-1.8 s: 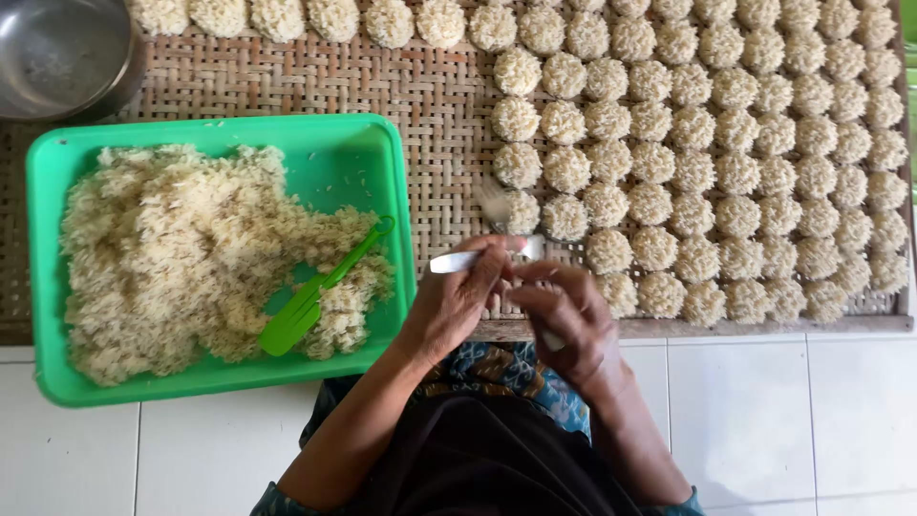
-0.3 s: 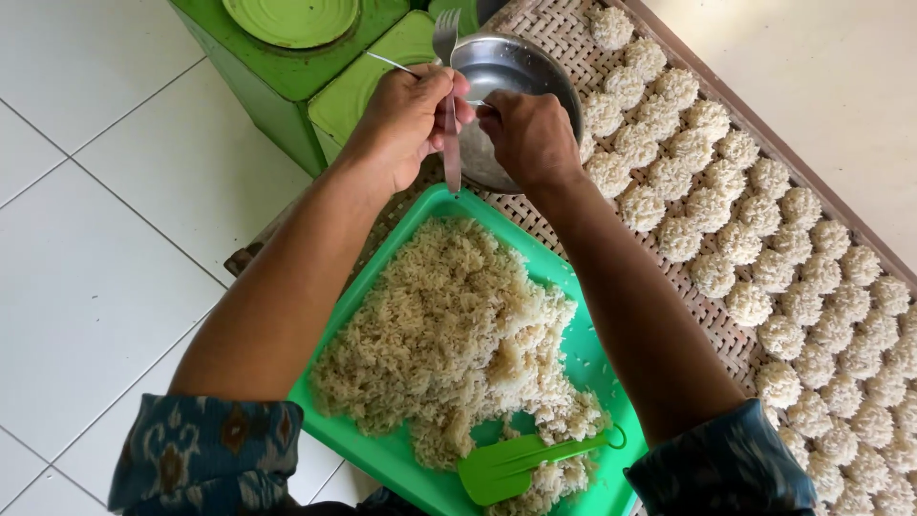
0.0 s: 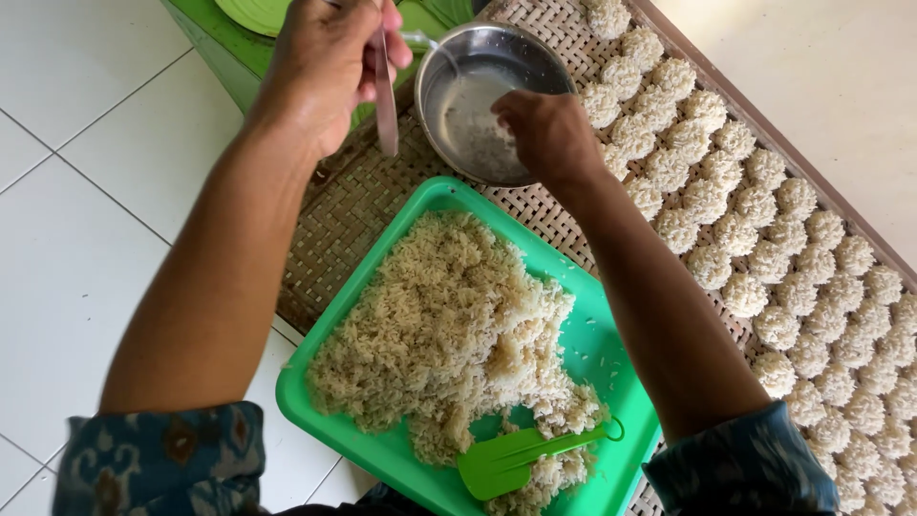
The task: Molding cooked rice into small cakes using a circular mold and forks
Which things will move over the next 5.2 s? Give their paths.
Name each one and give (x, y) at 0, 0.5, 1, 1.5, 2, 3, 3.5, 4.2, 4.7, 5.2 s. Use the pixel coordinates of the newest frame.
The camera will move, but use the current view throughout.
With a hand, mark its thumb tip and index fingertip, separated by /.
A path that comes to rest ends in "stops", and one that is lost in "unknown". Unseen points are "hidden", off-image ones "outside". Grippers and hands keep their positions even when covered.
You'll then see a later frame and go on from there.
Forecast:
pair of metal forks: (381, 50) (452, 125) (456, 199) (493, 428) outside outside outside stops
left hand: outside/(390, 21) (471, 111)/(474, 133) (452, 186)/(469, 217) (458, 402)/(478, 396) outside outside outside outside outside outside
right hand: (506, 116)/(499, 107) (487, 65)/(489, 64) (551, 186)/(526, 178) (615, 466)/(605, 451) outside outside outside outside outside outside

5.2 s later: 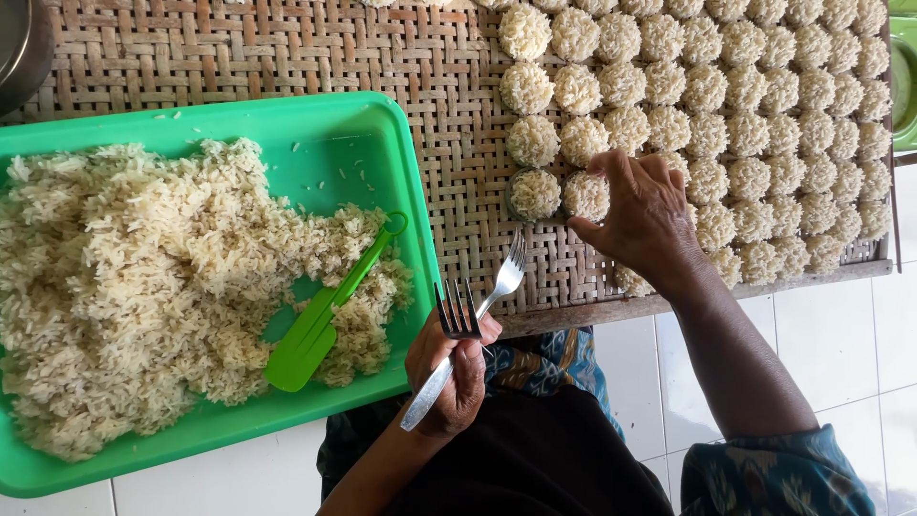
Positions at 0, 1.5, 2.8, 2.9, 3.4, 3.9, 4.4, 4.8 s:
pair of metal forks: (464, 327) (466, 325) (455, 327) (453, 329) (449, 328) stops
left hand: (477, 335)/(488, 332) (479, 335)/(487, 330) (468, 332)/(477, 328) (458, 340)/(478, 337) (453, 339)/(474, 341) stops
right hand: (577, 226)/(597, 170) (574, 218)/(593, 165) (529, 216)/(540, 160) (527, 216)/(542, 162) (529, 219)/(540, 164) (515, 216)/(547, 162) (520, 217)/(549, 165) (527, 184)/(559, 146)

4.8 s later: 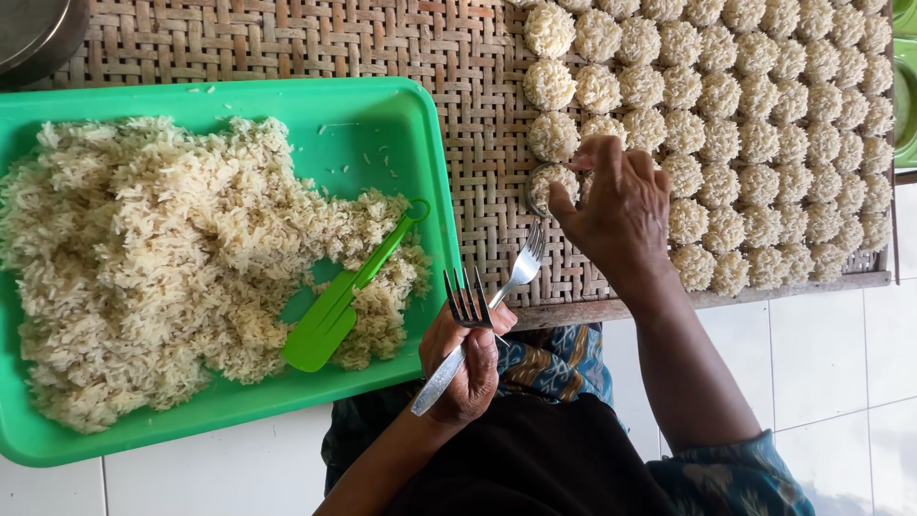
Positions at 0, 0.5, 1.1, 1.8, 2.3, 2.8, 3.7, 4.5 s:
pair of metal forks: (476, 317) (476, 318) (479, 318) (474, 317) (500, 201) (546, 189) (534, 187) (475, 158)
gray ring mold: (552, 192) (552, 193) (552, 193) (567, 183) (574, 186) (575, 165) (572, 192) (519, 144)
left hand: (485, 326)/(504, 329) (484, 328)/(503, 330) (484, 329)/(501, 331) (485, 327)/(502, 327) (517, 197)/(522, 202) (572, 192)/(567, 182) (548, 195)/(551, 193) (490, 136)/(492, 151)
right hand: (553, 185)/(588, 150) (542, 218)/(567, 166) (539, 212)/(570, 161) (553, 211)/(561, 138) (544, 228)/(634, 110) (540, 212)/(629, 86) (575, 172)/(584, 157) (547, 173)/(550, 172)

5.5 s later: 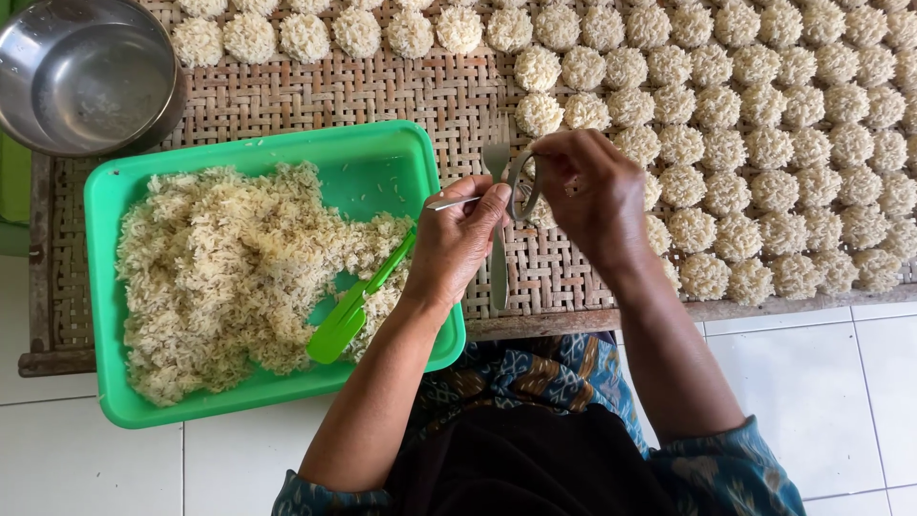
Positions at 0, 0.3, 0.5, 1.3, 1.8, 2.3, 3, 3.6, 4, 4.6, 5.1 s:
pair of metal forks: (496, 201) (469, 196) (471, 198) (500, 227) (451, 249) (454, 257) (465, 269) (474, 269) (496, 255) (566, 190) (571, 192)
gray ring mold: (524, 186) (498, 176) (501, 178) (543, 215) (549, 255) stops
gray ring mold: (592, 208) (592, 208) (592, 208) (592, 208) (592, 208) (592, 208) (595, 213) (594, 211) (594, 206) (628, 188) (624, 190)
left hand: (505, 190)/(510, 198) (476, 181)/(485, 188) (478, 182)/(488, 190) (508, 225)/(514, 233) (465, 247)/(473, 235) (467, 258)/(477, 247) (475, 271)/(486, 262) (485, 275)/(496, 267) (508, 260)/(514, 254) (582, 180)/(579, 188) (581, 193)/(589, 190)
right hand: (547, 157)/(539, 150) (569, 195)/(562, 191) (561, 202)/(555, 197) (557, 245)/(549, 240) (566, 279)/(558, 278) (603, 249)/(592, 244) (601, 237)/(614, 191) (593, 229)/(616, 187) (588, 230)/(616, 192) (620, 217)/(645, 149) (623, 209)/(637, 160)

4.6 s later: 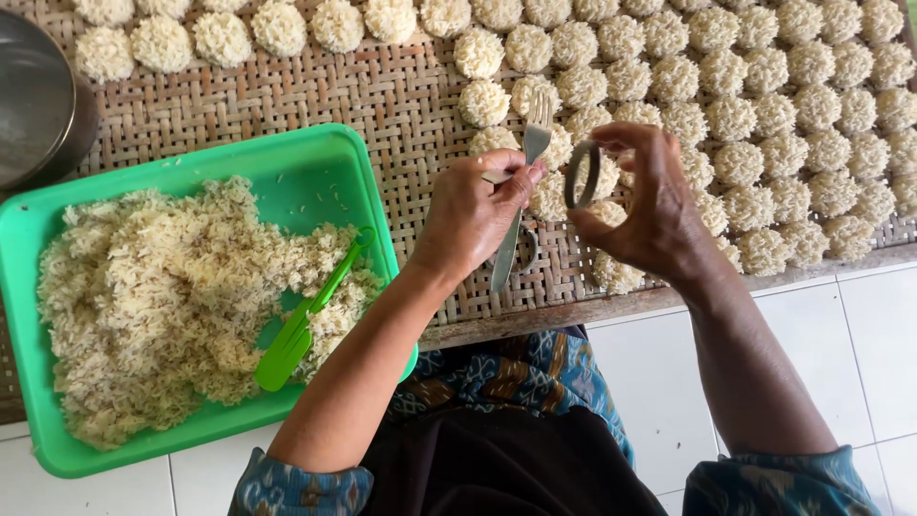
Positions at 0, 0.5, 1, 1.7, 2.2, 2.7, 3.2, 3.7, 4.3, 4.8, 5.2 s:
pair of metal forks: (521, 183) (524, 186) (513, 187) (374, 227) (213, 269) outside outside outside outside outside outside
gray ring mold: (516, 249) (516, 249) (516, 249) (503, 242) (284, 213) outside outside (9, 164) hidden hidden hidden
gray ring mold: (582, 176) (575, 181) (554, 179) (366, 221) (134, 286) outside outside outside hidden hidden hidden
left hand: (535, 172)/(535, 179) (534, 185)/(544, 181) (530, 174)/(532, 184) (384, 214)/(389, 220) (206, 279)/(243, 257) outside outside outside outside outside outside
right hand: (584, 205)/(601, 133) (582, 197)/(590, 145) (578, 161)/(586, 161) (504, 270)/(506, 255) (281, 196)/(270, 177) outside outside outside outside (7, 157)/outside outside

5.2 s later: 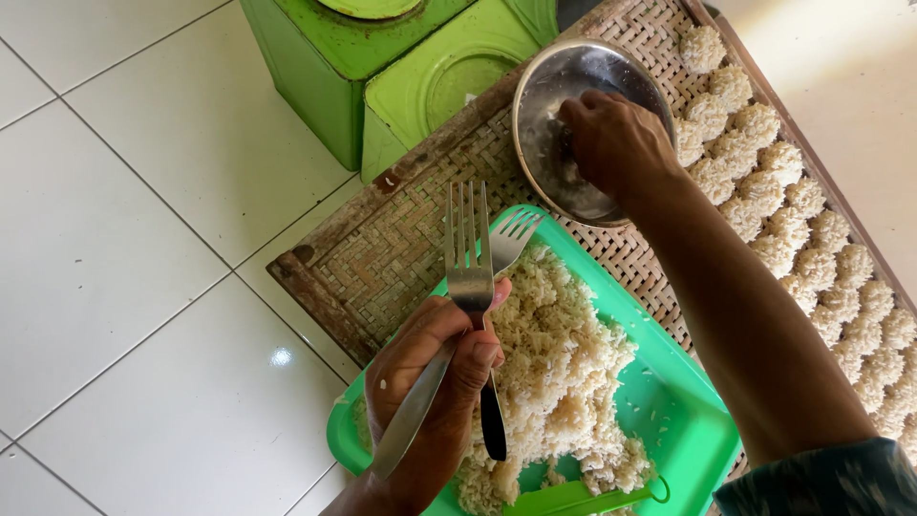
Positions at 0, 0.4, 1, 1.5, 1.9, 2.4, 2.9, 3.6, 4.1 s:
pair of metal forks: (473, 308) (489, 312) (494, 309) (488, 311) (477, 306) (463, 305) (397, 317) outside outside
gray ring mold: hidden (618, 130) (599, 135) (641, 85) (534, 136) (535, 164) (495, 120) hidden hidden
gray ring mold: hidden (615, 137) (595, 142) (633, 108) (533, 150) (535, 178) (489, 138) hidden hidden
left hand: (494, 343)/(506, 295) (509, 343)/(520, 298) (513, 341)/(526, 306) (507, 344)/(520, 302) (497, 340)/(507, 305) (482, 336)/(495, 298) (429, 343)/(437, 294) outside outside
right hand: (578, 130)/(567, 114) (634, 105)/(635, 102) (616, 109)/(633, 132) (676, 58)/(682, 53) (533, 126)/(544, 123) (554, 119)/(557, 139) (513, 107)/(516, 112) outside outside

